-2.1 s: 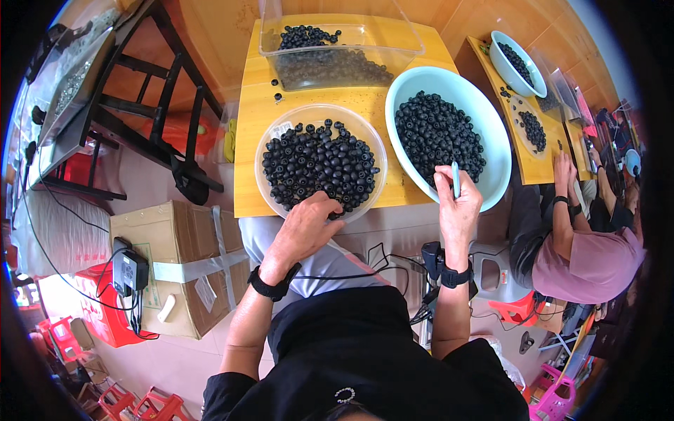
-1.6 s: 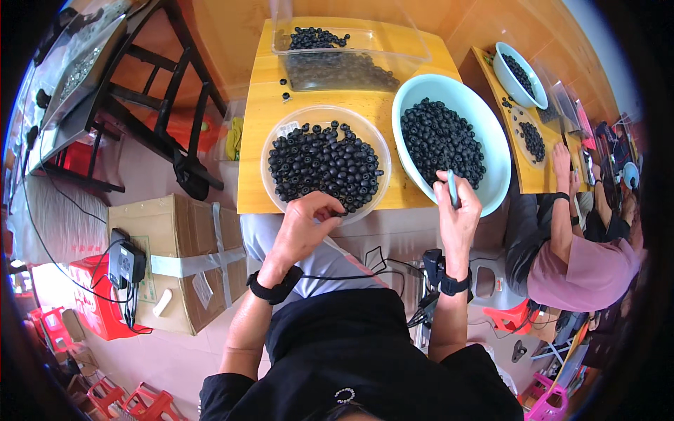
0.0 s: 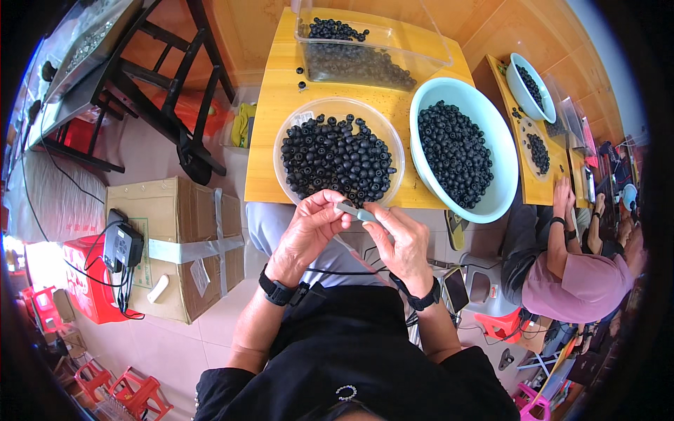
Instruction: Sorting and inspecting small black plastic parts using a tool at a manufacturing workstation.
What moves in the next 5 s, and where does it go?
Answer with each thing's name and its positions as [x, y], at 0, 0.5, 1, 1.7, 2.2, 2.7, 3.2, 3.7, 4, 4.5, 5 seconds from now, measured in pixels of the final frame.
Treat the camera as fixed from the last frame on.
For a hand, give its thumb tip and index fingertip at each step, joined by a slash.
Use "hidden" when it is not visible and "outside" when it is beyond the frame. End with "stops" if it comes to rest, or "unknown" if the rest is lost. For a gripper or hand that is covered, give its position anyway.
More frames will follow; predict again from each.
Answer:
small knife with light blue handle: [361, 214] [382, 207] [359, 220] [369, 232] [465, 182] [459, 185] [413, 210] [362, 217] stops
small black plastic bead: hidden hidden hidden hidden hidden hidden [346, 195] [346, 205] stops
left hand: [335, 206]/[340, 199] [334, 210]/[341, 201] [334, 213]/[341, 202] [354, 231]/[357, 211] [309, 184]/[305, 176] [320, 192]/[324, 178] [338, 193]/[347, 182] [333, 205]/[343, 192] [331, 207]/[344, 196] [333, 211]/[344, 199] [334, 211]/[341, 202]
right hand: [366, 224]/[369, 208] [384, 215]/[386, 203] [363, 231]/[367, 212] [359, 242]/[361, 224] [453, 189]/[463, 176] [449, 190]/[454, 182] [400, 212]/[405, 204] [362, 228]/[366, 208] stops

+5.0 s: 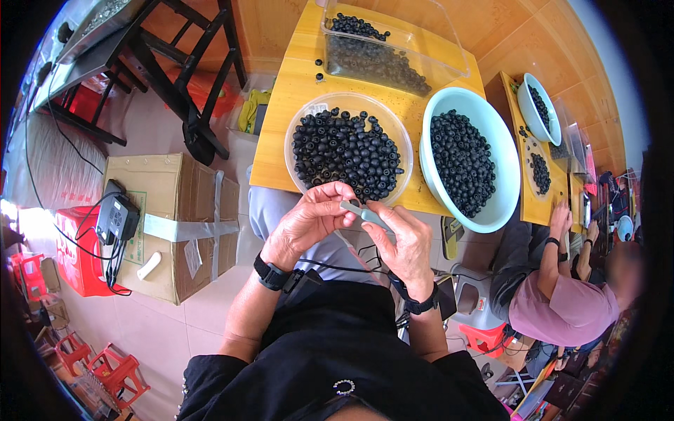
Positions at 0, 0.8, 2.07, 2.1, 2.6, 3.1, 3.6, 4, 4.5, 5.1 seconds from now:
small knife with light blue handle: [366, 215] [377, 210] [474, 193] [470, 195] [470, 201] [468, 202] [443, 208] [378, 212] [368, 213] [369, 208]
small black plastic bead: hidden hidden hidden hidden hidden hidden [358, 182] [355, 194] [357, 200] [356, 202]
left hand: [341, 204]/[348, 196] [338, 204]/[344, 197] [337, 186]/[339, 180] [336, 181]/[339, 176] [356, 175]/[361, 166] [350, 177]/[357, 169] [352, 178]/[356, 170] [344, 192]/[353, 182] [343, 200]/[354, 190] [343, 200]/[349, 194]
right hand: [364, 225]/[370, 206] [373, 219]/[380, 203] [456, 191]/[464, 180] [454, 194]/[462, 183] [452, 195]/[453, 189] [451, 194]/[450, 191] [428, 207]/[428, 200] [377, 223]/[382, 204] [371, 225]/[376, 206] [375, 219]/[379, 202]

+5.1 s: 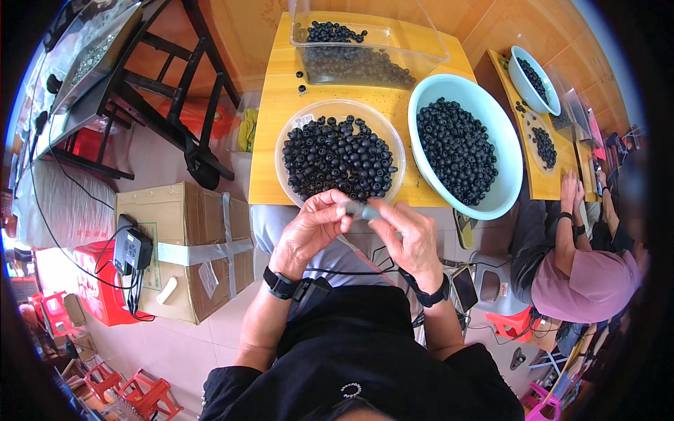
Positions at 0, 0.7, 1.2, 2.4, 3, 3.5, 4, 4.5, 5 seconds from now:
small knife with light blue handle: [365, 212] [360, 219] [457, 169] [335, 259] [449, 152] [420, 147] [451, 178] [418, 202] [393, 196]
left hand: [337, 207]/[344, 200] [349, 222]/[351, 207] [354, 206]/[355, 208] [358, 140]/[354, 141] [403, 275]/[403, 222] [412, 272]/[411, 225] [344, 201]/[345, 192] [340, 195]/[341, 184] [342, 185]/[345, 172]
right hand: [373, 221]/[374, 204] [355, 232]/[355, 220] [447, 180]/[455, 169] [308, 282]/[305, 239] [427, 151]/[402, 151] [403, 141]/[399, 141] [421, 175]/[415, 170] [400, 198]/[395, 199] [384, 202]/[384, 196]

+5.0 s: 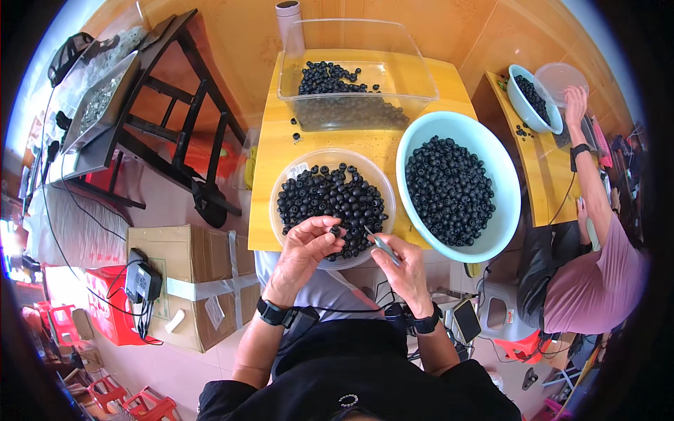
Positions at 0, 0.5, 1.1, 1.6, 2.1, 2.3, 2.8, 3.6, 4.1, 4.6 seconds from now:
small knife with light blue handle: [381, 244] [364, 244] [352, 260] [353, 261] [377, 256] [351, 272] [446, 225] [406, 249] [347, 263] [344, 264]
small black plastic bead: [336, 230] [329, 236] [340, 249] [341, 252] [341, 256] hidden hidden hidden hidden hidden
small black plastic bead: hidden hidden hidden hidden hidden hidden hidden [320, 240] [330, 251] [332, 255]
left hand: [331, 236]/[334, 223] [322, 238]/[325, 225] [328, 250]/[336, 241] [327, 255]/[337, 244] [328, 254]/[335, 244] [341, 266]/[345, 254] [322, 239]/[322, 232] [319, 239]/[319, 229] [321, 255]/[327, 242] [322, 260]/[327, 248]
right hand: [372, 250]/[374, 243] [361, 252]/[360, 244] [359, 270]/[359, 250] [359, 269]/[358, 250] [367, 267]/[371, 245] [346, 279]/[348, 262] [438, 231]/[448, 212] [398, 251]/[403, 244] [349, 271]/[353, 257] [346, 273]/[352, 259]

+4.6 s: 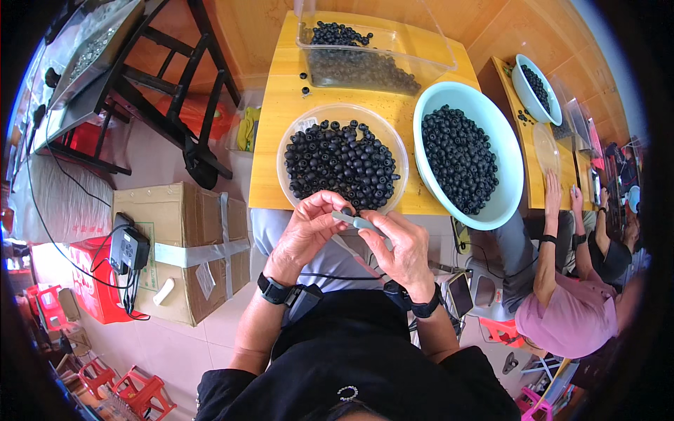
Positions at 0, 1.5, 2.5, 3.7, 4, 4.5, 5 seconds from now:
small knife with light blue handle: [358, 222] [419, 220] [456, 192] [367, 221] [366, 220] [365, 220] [409, 214]
left hand: [336, 217]/[340, 204] [343, 220]/[342, 211] [357, 190]/[362, 177] [344, 213]/[350, 198] [343, 214]/[347, 201] [342, 214]/[345, 205] [336, 216]/[339, 209]
right hand: [360, 232]/[367, 217] [407, 224]/[410, 210] [452, 200]/[457, 190] [368, 232]/[373, 219] [368, 231]/[374, 218] [367, 230]/[372, 217] [405, 219]/[409, 213]

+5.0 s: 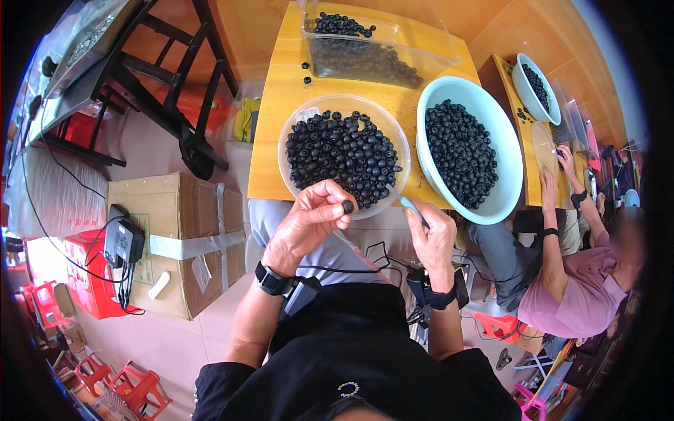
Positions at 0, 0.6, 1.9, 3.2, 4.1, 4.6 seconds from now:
small knife with light blue handle: [410, 206] [382, 222] [490, 201] [368, 207] [368, 209] [407, 204]
left hand: [338, 207]/[340, 200] [364, 224]/[366, 206] [368, 173]/[375, 164] [346, 198]/[355, 185] [348, 204]/[350, 193] [338, 203]/[341, 194]
right hand: [405, 211]/[409, 206] [373, 229]/[376, 214] [474, 196]/[475, 192] [370, 219]/[376, 203] [369, 219]/[374, 207] [404, 211]/[408, 203]

